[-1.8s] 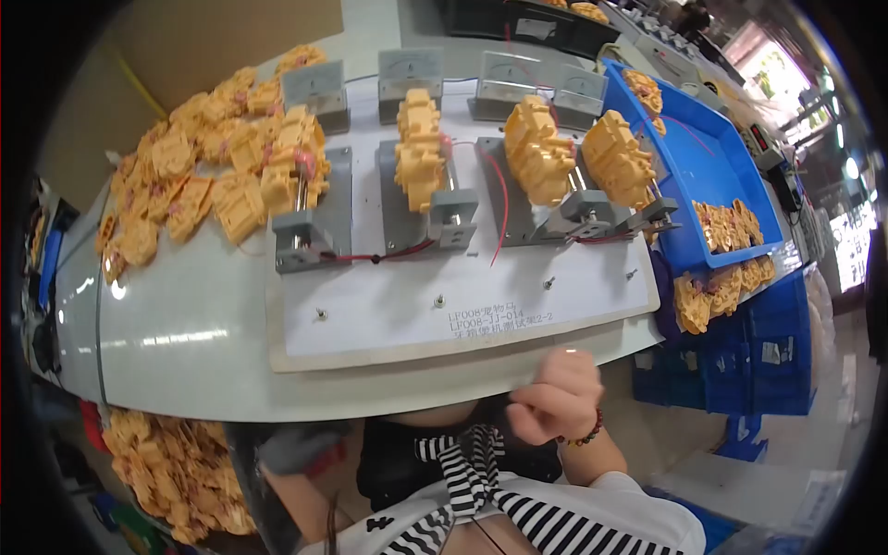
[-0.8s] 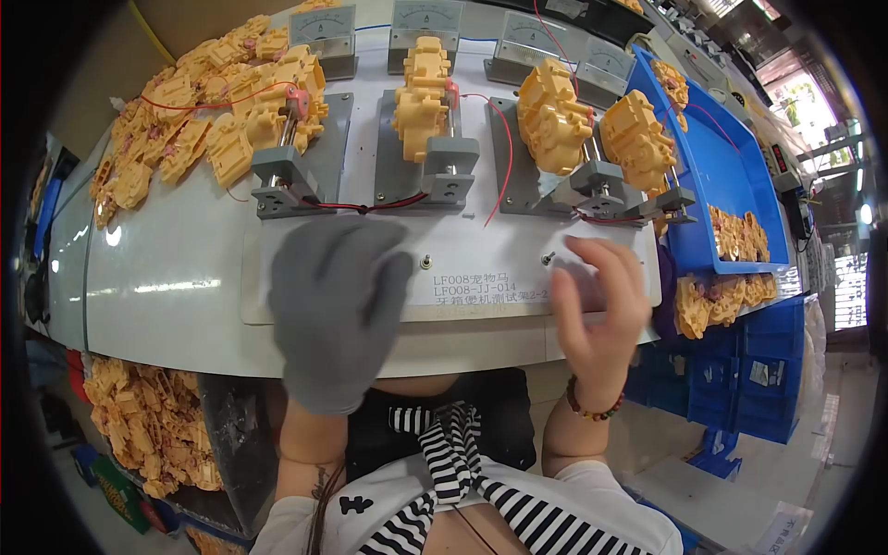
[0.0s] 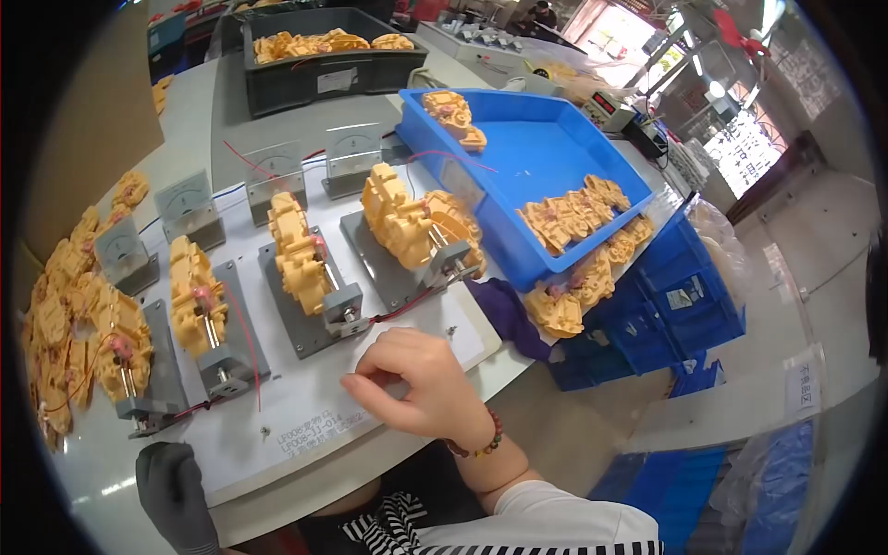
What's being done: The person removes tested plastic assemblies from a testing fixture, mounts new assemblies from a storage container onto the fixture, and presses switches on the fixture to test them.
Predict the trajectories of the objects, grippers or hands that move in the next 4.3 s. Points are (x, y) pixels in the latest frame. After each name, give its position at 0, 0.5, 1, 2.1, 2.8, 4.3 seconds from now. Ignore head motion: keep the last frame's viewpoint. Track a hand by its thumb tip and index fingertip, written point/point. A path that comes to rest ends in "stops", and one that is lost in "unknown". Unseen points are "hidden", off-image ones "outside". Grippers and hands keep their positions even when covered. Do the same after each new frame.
left hand: (184, 467)/(180, 462) (173, 453)/(173, 457) (169, 449)/(172, 468) (263, 431)/(258, 430) (253, 440)/(252, 428) (264, 436)/(253, 427)
right hand: (356, 378)/(373, 382) (359, 375)/(382, 379) (355, 377)/(381, 380) (356, 375)/(379, 380) (355, 377)/(373, 375) (364, 376)/(360, 363)

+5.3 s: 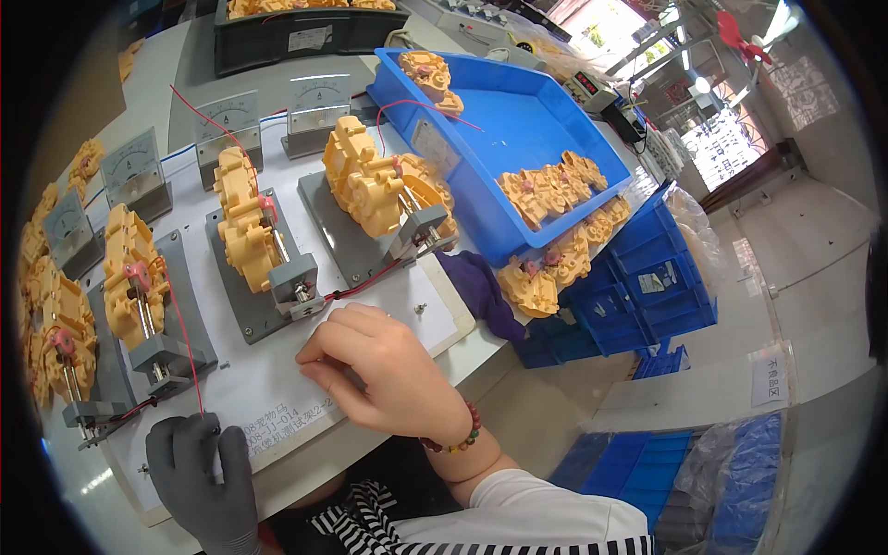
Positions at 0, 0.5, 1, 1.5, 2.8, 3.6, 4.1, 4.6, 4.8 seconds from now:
left hand: (215, 439)/(204, 430) (215, 439)/(204, 429) (218, 440)/(205, 426) (219, 441)/(204, 428) (232, 436)/(208, 428) (235, 441)/(205, 425) (227, 446)/(204, 425) (226, 446)/(204, 424) (234, 442)/(205, 424)
right hand: (316, 366)/(318, 361) (400, 308)/(410, 298) (416, 299)/(423, 299) (428, 306)/(425, 294) (460, 229)/(409, 163) (410, 310)/(419, 300) (407, 310)/(423, 306) (423, 310)/(420, 304) (423, 308)/(424, 298)

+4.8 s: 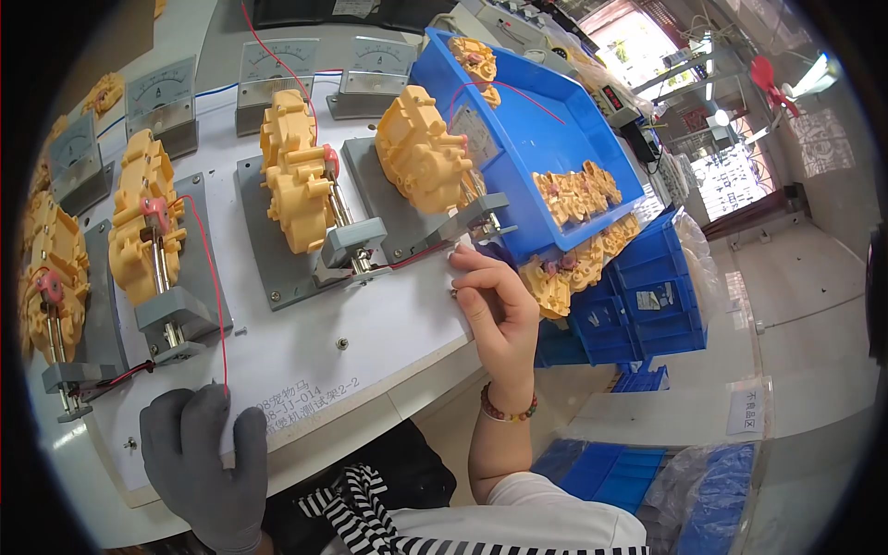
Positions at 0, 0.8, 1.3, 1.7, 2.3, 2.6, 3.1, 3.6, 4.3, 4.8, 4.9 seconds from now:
yellow plastic gearbox assembly: (146, 218) (146, 218) (146, 218) (146, 218) (146, 218) (146, 218) (146, 218) (146, 218) (146, 218) (146, 218) (152, 241)
yellow plastic gearbox assembly: (297, 172) (297, 172) (297, 172) (297, 172) (286, 135) outside (434, 124) stops
yellow plastic gearbox assembly: (423, 151) (423, 151) (423, 151) (423, 151) (423, 151) (423, 151) (423, 151) (423, 151) outside hidden hidden
left hand: (240, 421)/(211, 398) (241, 422)/(210, 397) (233, 422)/(213, 400) (244, 416)/(217, 402) (373, 224)/(324, 163) outside (566, 113)/(517, 77) (479, 40)/(461, 18) outside (144, 115)/(135, 109) (196, 218)/(162, 185)
right hand: (460, 294)/(462, 284) (346, 354)/(350, 347) (351, 339)/(356, 328) (349, 343)/(352, 339) (354, 370)/(367, 323) (357, 382)/(371, 327) (464, 338)/(522, 266) (468, 273)/(513, 239) (484, 297)/(533, 238) (300, 442)/(289, 333) (216, 462)/(181, 375)

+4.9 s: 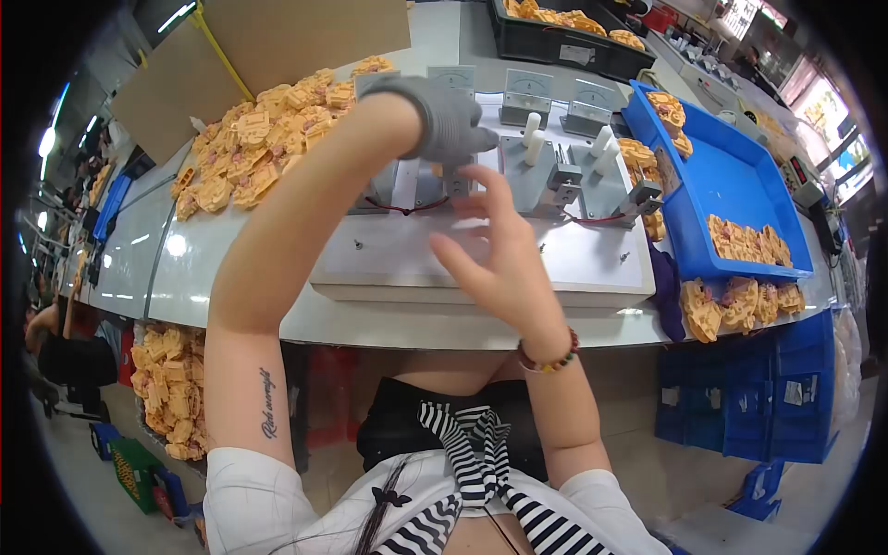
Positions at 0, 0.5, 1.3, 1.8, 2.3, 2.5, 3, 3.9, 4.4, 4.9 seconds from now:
yellow plastic gearbox assembly: (360, 137) (360, 137) (365, 145) (299, 66) (240, 141) hidden hidden hidden hidden hidden
yellow plastic gearbox assembly: (444, 150) (311, 75) hidden hidden hidden hidden hidden hidden hidden hidden
yellow plastic gearbox assembly: hidden hidden hidden hidden hidden hidden hidden (232, 387) (410, 404) (280, 194)
left hand: (488, 137)/(463, 123) (316, 48)/(306, 50) (375, 136)/(366, 134) (285, 52)/(284, 47) (243, 145)/(229, 123) (254, 198)/(238, 168) (224, 385)/(212, 377) (208, 383)/(222, 347) (367, 360)/(417, 352) (250, 175)/(269, 142)
right hand: (445, 235)/(463, 180) (481, 266)/(507, 205) (340, 242)/(350, 181) (348, 260)/(353, 196) (587, 321)/(607, 289) (611, 331)/(630, 308) (519, 325)/(525, 307) (323, 250)/(344, 173) (331, 254)/(334, 204) (340, 245)/(328, 204)

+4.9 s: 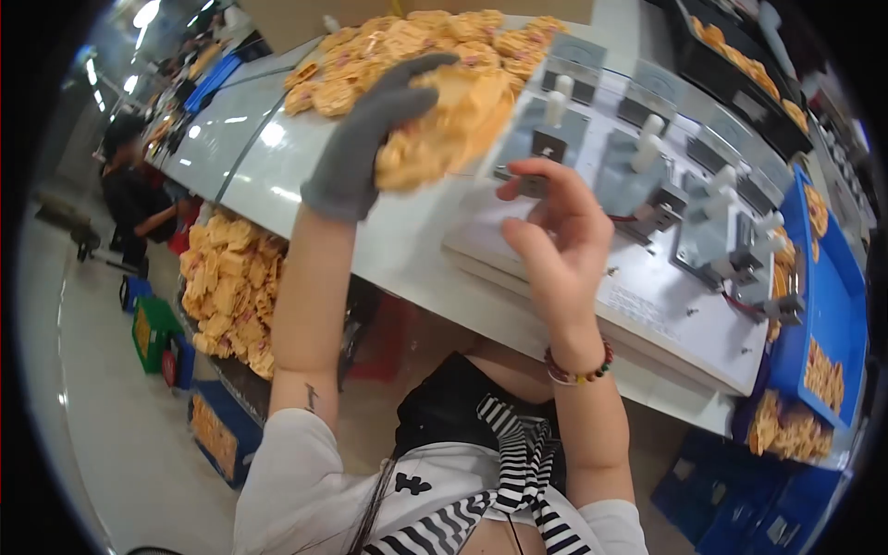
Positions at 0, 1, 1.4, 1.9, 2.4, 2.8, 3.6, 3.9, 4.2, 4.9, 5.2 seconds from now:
yellow plastic gearbox assembly: (444, 128) (548, 102) stops
yellow plastic gearbox assembly: hidden hidden hidden (284, 283) (350, 182) (396, 184) (379, 204) (379, 225) (390, 217) (439, 217) (461, 266)
left hand: (424, 90)/(450, 59) (296, 181)/(306, 196) (334, 291)/(326, 285) (273, 272)/(278, 271) (298, 201)/(367, 155) (309, 205)/(391, 138) (438, 224)/(356, 164) (419, 245)/(341, 180) (368, 256)/(362, 171) (349, 238)/(413, 202) (406, 286)/(485, 226)
right hand: (513, 225)/(515, 170) (683, 282)/(737, 235) (621, 258)/(668, 200) (631, 258)/(654, 226) (629, 266)/(652, 223) (624, 271)/(651, 225) stops

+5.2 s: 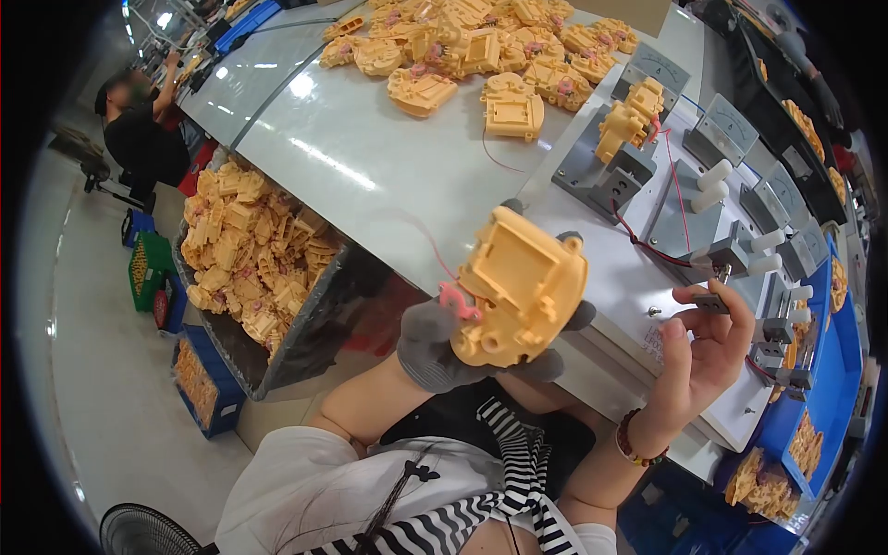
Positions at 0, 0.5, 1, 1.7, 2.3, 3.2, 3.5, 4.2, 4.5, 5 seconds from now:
yellow plastic gearbox assembly: (516, 289) (526, 293) (525, 295) (514, 290) (505, 285) (388, 253) (392, 255) (475, 231) (475, 232) (448, 242)
left hand: (458, 310)/(542, 241) (498, 384)/(510, 219) (499, 350)/(522, 233) unknown

